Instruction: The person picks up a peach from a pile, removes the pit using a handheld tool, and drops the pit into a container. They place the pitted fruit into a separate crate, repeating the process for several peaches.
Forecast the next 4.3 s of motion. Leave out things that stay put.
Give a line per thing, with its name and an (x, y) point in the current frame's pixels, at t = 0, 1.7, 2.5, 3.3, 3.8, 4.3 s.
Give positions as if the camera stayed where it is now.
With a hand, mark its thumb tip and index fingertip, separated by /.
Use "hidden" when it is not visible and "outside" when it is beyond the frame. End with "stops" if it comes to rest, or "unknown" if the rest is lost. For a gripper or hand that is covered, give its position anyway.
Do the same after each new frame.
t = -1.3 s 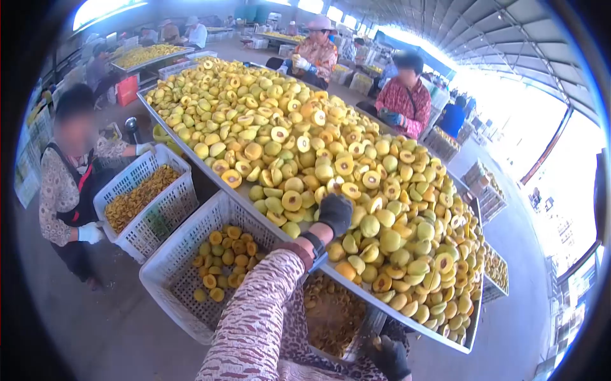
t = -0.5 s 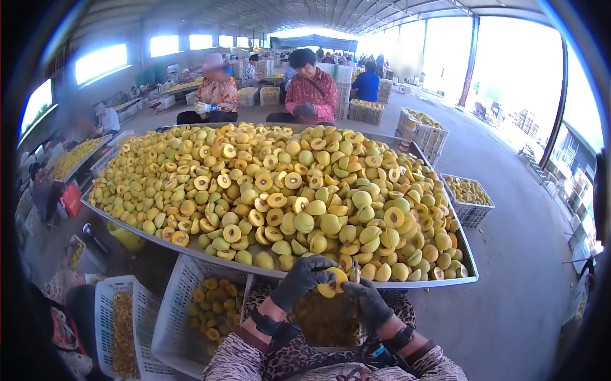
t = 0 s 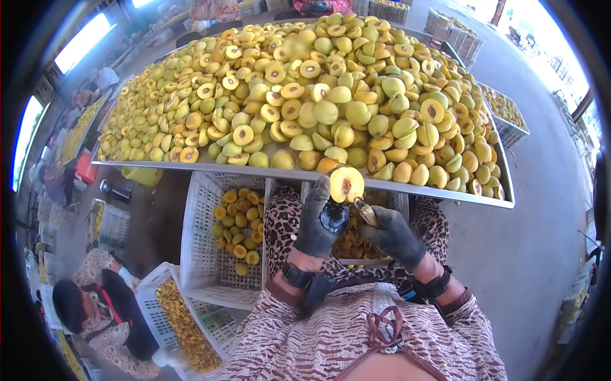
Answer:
metal pitting tool: (366, 211) (346, 234) (386, 231) (326, 207) (331, 205) (333, 211)
yellow peach half: (346, 185) (345, 218) hidden hidden hidden hidden
yellow peach half: hidden hidden hidden (294, 187) (310, 194) (320, 200)
left hand: (324, 186)/(338, 175) (324, 188)/(346, 203) (317, 148)/(307, 136) (270, 182)/(291, 165) (286, 185)/(310, 175) (299, 183)/(320, 185)
right hand: (364, 221)/(366, 219) (337, 252)/(325, 245) (379, 242)/(381, 240) (320, 224)/(320, 217) (318, 221)/(312, 217) (316, 219)/(314, 212)

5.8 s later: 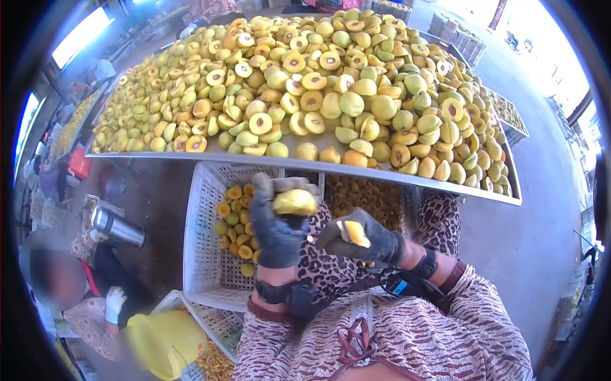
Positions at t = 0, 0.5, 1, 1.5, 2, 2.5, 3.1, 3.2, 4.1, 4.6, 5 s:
metal pitting tool: (345, 231) (378, 208) (395, 206) (388, 205) (389, 205) (396, 205) (403, 207) (402, 209) (411, 231) (398, 200) (392, 199)
yellow peach half: hidden hidden (380, 117) (382, 186) (399, 187) (408, 190) (425, 189) (428, 190) (401, 203) hidden hidden
left hand: (259, 181)/(286, 192) (344, 130)/(340, 106) (383, 116)/(373, 109) (377, 176)/(375, 179) (390, 175)/(392, 172) (399, 173)/(405, 176) (424, 168)/(423, 180) (428, 174)/(426, 180) (388, 171)/(395, 190) (322, 139)/(306, 141) (342, 137)/(330, 125)
right hand: (332, 250)/(326, 247) (374, 219)/(374, 215) (389, 218)/(387, 217) (386, 214)/(381, 213) (387, 215)/(384, 214) (390, 214)/(387, 214) (391, 212)/(384, 206) (389, 218)/(384, 210) (402, 247)/(396, 250) (391, 219)/(382, 225) (384, 216)/(375, 218)

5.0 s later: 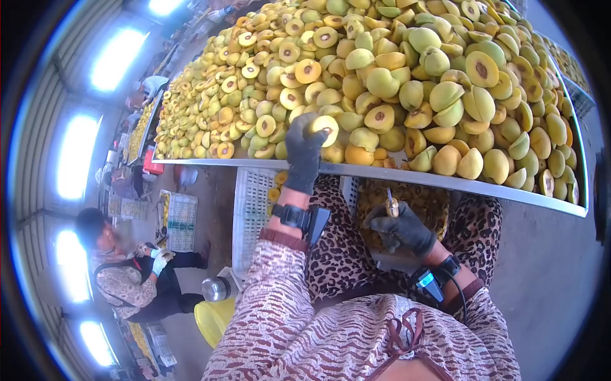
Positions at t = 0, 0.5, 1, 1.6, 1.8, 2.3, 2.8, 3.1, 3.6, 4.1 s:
metal pitting tool: (391, 204) (393, 199) (389, 205) (388, 209) (391, 217) (382, 245) (380, 227) outside hidden hidden
yellow peach half: (324, 130) (379, 192) (386, 192) (390, 194) (399, 199) (389, 232) (263, 234) (264, 238) (257, 255) (263, 257)
left hand: (330, 133)/(319, 119) (374, 189)/(376, 172) (370, 182)/(380, 173) (369, 170)/(386, 176) (384, 169)/(398, 182) (377, 203)/(389, 219) (241, 228)/(255, 221) (244, 237)/(253, 227) (243, 256)/(247, 244) (263, 254)/(253, 249)
right hand: (375, 225)/(368, 226) (381, 212)/(377, 212) (378, 214)/(376, 218) (373, 217)/(369, 215) (375, 231)/(368, 219) (376, 246)/(370, 230) (369, 245)/(368, 237) (427, 9)/(409, 14) unknown

